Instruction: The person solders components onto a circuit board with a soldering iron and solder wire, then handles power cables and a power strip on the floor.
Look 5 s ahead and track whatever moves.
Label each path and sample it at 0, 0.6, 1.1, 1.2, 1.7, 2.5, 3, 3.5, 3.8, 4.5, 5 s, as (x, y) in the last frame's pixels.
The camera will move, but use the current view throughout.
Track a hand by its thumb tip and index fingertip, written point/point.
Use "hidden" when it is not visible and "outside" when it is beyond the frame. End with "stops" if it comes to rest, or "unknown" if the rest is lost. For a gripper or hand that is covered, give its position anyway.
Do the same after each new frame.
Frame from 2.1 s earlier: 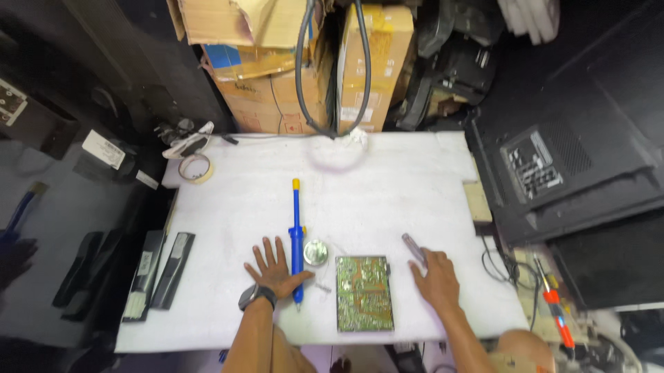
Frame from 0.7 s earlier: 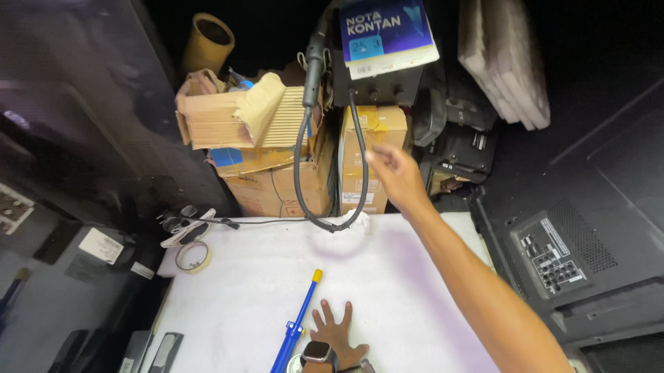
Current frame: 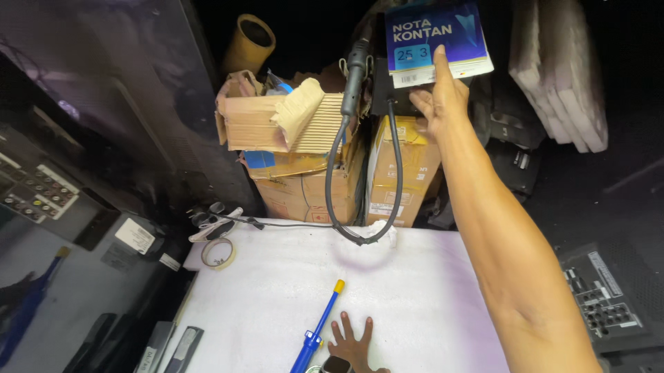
blue Nota Kontan receipt book: (437, 41) (441, 71) (291, 59) (289, 82) (286, 96) stops
black hot air rework station: (407, 93) (407, 93) (407, 93) (407, 93) (407, 93) (423, 68) (438, 70) (520, 234) (534, 297) (482, 331) (485, 337)
left hand: (396, 368)/(365, 315) (385, 372)/(369, 320) (384, 372)/(367, 317) outside/(369, 319) (387, 365)/(369, 317) (360, 333)/(362, 315) (370, 359)/(370, 315) (382, 367)/(369, 319) stops
right hand: (442, 48)/(430, 68) (444, 101)/(459, 86) (286, 91)/(304, 84) (281, 103)/(295, 96) (340, 118)/(340, 115) (425, 38)/(438, 26) (455, 29)/(454, 7) (573, 241)/(580, 219) (575, 319)/(589, 310) (508, 354)/(506, 353) (509, 357)/(511, 359)

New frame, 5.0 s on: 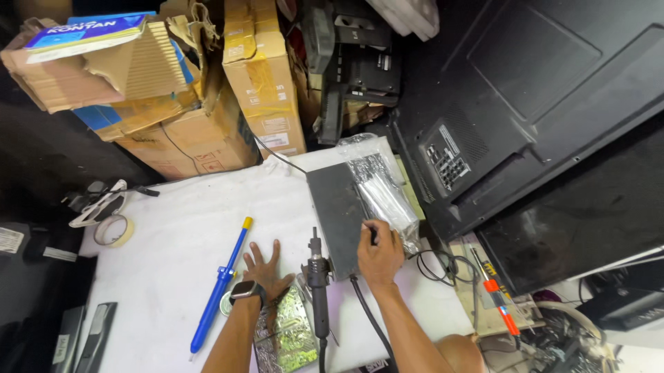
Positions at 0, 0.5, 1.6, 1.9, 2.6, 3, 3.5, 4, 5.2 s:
black hot air rework station: (353, 216) (355, 220) (358, 199) (368, 182) (360, 183) stops
black power cord with plug: (275, 153) (275, 153) (275, 153) (275, 153) (275, 153) (275, 153) (267, 136) (233, 162) (164, 207)
left hand: (293, 273)/(276, 239) (287, 272)/(269, 243) (298, 296)/(288, 275) (298, 297)/(288, 275) (285, 300)/(281, 283) (280, 301)/(268, 277) (288, 288)/(272, 271) (275, 276)/(249, 254) (187, 215)/(171, 181)
right hand: (364, 222)/(364, 223) (385, 237)/(397, 222) (380, 201)/(372, 180) (380, 177)/(373, 159) (335, 228)/(347, 201) (253, 329)/(248, 301) (251, 158)/(267, 129) (287, 153)/(300, 161) (182, 159)/(177, 168)

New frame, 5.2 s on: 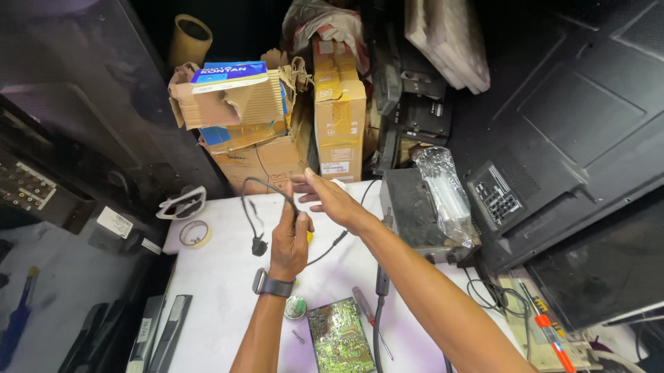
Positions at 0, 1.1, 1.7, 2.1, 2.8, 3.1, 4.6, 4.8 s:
black power cord with plug: (292, 203) (652, 303) outside outside (503, 364) (541, 343) outside outside
left hand: (301, 213)/(291, 185) (588, 235)/(597, 235) (588, 343)/(582, 340) outside outside outside outside outside
right hand: (310, 168)/(293, 177) outside outside outside outside outside outside outside

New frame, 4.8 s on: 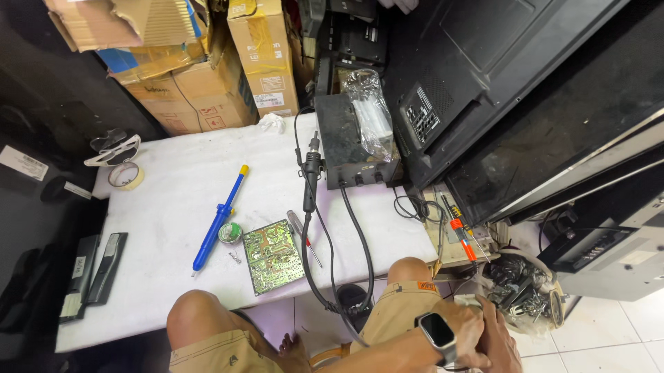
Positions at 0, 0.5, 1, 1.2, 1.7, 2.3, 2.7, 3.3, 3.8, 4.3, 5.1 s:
black power cord with plug: (348, 323) (341, 342) (343, 318) (345, 336) (346, 334) (344, 337) (343, 335) (350, 335) (351, 331) (383, 335) (394, 346)
white power strip: (472, 321) (468, 336) (480, 348) (485, 337) (483, 332) (480, 332) (480, 333) (485, 334) (492, 343) (488, 357) (514, 353)
left hand: (500, 366)/(472, 319) (455, 310)/(459, 309) (478, 312)/(463, 306) (477, 332)/(464, 323) (476, 337)/(462, 327) (474, 340)/(458, 330) (472, 340)/(455, 329) (473, 333)/(458, 320) (493, 335)/(490, 294) (478, 327)/(493, 306) (466, 337)/(489, 311)
right hand: (469, 332)/(480, 294) (460, 328)/(484, 302) (465, 324)/(485, 297) (477, 337)/(491, 301) (471, 343)/(490, 308) (468, 347)/(491, 313) (465, 344)/(489, 313) (466, 341)/(491, 310) (465, 345)/(489, 324) (473, 344)/(486, 324) (495, 336)/(500, 320)

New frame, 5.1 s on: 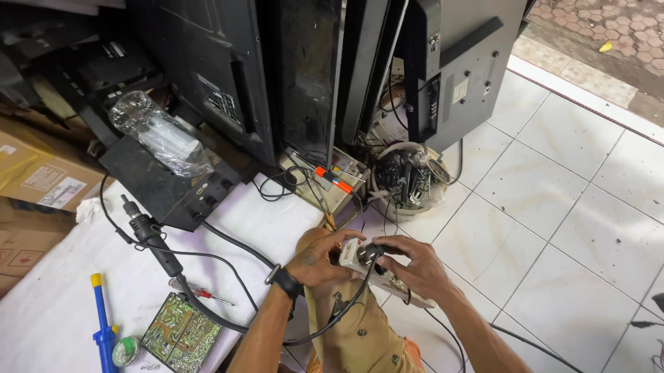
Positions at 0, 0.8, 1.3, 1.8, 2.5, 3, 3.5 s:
black power cord with plug: (306, 339) (304, 345) (301, 343) (295, 342) (280, 238) (250, 175) (240, 195)
white power strip: (382, 274) (380, 278) (377, 276) (383, 285) (403, 259) hidden hidden
left hand: (358, 279)/(365, 241) (359, 282)/(364, 244) (359, 282)/(367, 248) (359, 288)/(367, 248) (281, 235)/(295, 232) (315, 227)/(314, 216) (279, 202)/(282, 193)
right hand: (380, 258)/(376, 241) (378, 266)/(375, 248) (371, 274)/(368, 257) (359, 270)/(351, 263) (408, 219)/(415, 228) (340, 186)/(339, 178) (100, 152)/(94, 154)

